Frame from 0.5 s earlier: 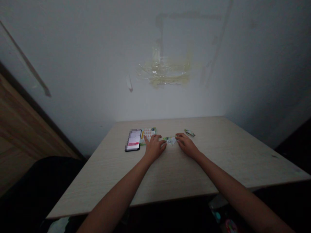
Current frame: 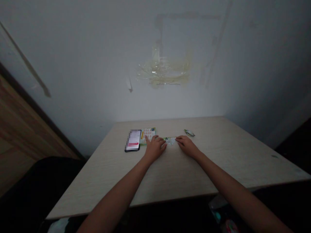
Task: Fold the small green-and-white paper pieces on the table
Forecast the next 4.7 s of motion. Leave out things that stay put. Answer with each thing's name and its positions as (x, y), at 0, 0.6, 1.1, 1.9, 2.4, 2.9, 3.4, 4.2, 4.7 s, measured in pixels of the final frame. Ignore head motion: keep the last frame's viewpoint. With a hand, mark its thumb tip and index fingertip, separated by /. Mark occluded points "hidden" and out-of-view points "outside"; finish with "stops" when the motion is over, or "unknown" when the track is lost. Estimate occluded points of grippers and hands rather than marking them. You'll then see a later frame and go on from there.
right hand: (178, 142)/(174, 140) (176, 146)/(170, 146) (176, 147)/(169, 146) (175, 146)/(170, 143) (178, 142)/(173, 140) (178, 144)/(174, 141) stops

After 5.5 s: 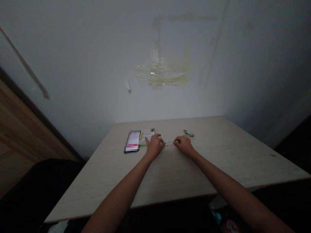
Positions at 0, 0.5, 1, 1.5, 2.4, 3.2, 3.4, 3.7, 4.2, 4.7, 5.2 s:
left hand: (164, 143)/(163, 144) (165, 145)/(170, 144) (167, 147)/(169, 145) (168, 147)/(169, 145) stops

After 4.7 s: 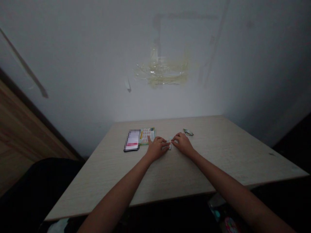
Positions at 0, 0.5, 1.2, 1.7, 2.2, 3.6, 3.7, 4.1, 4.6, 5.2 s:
right hand: (172, 142)/(172, 141) (171, 142)/(172, 141) (172, 145)/(172, 141) (171, 149)/(172, 141) (172, 147)/(172, 142) (173, 140)/(170, 138) (173, 140)/(170, 138) (173, 142)/(171, 138) (172, 142)/(172, 141) (172, 145)/(172, 141)

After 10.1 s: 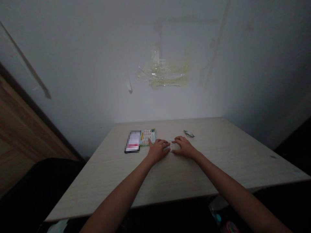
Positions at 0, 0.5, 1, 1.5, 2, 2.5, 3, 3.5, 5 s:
right hand: (173, 152)/(172, 142) (174, 147)/(173, 147) (174, 143)/(172, 142) (174, 142)/(171, 140) (173, 143)/(171, 138) (172, 145)/(171, 139) (172, 151)/(172, 140) (173, 152)/(172, 141) (172, 142)/(173, 142)

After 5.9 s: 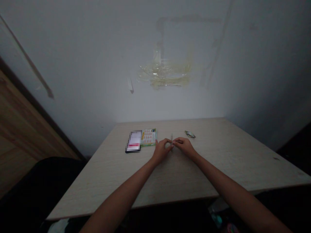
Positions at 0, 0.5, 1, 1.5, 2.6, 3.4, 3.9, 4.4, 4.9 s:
left hand: (172, 146)/(172, 143) (172, 145)/(171, 143) (171, 145)/(170, 142) (169, 145)/(170, 142) (166, 148)/(168, 147) (171, 150)/(168, 147) stops

